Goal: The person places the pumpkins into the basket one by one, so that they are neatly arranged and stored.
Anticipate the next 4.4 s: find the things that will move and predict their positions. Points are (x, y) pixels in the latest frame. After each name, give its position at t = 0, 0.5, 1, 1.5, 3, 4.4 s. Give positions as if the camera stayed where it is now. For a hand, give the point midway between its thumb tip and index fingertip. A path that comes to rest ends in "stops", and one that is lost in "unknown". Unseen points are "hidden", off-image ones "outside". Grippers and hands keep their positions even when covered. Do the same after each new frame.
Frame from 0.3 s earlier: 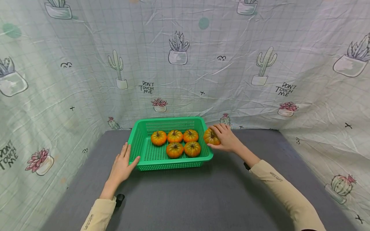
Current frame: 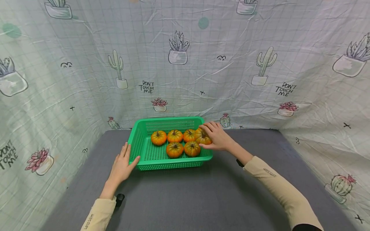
small orange pumpkin: (203, 137) (188, 135) (177, 133) (167, 133) (156, 149) (157, 152)
right hand: (198, 136) (182, 136) (171, 133) (162, 132) (152, 150) (157, 147)

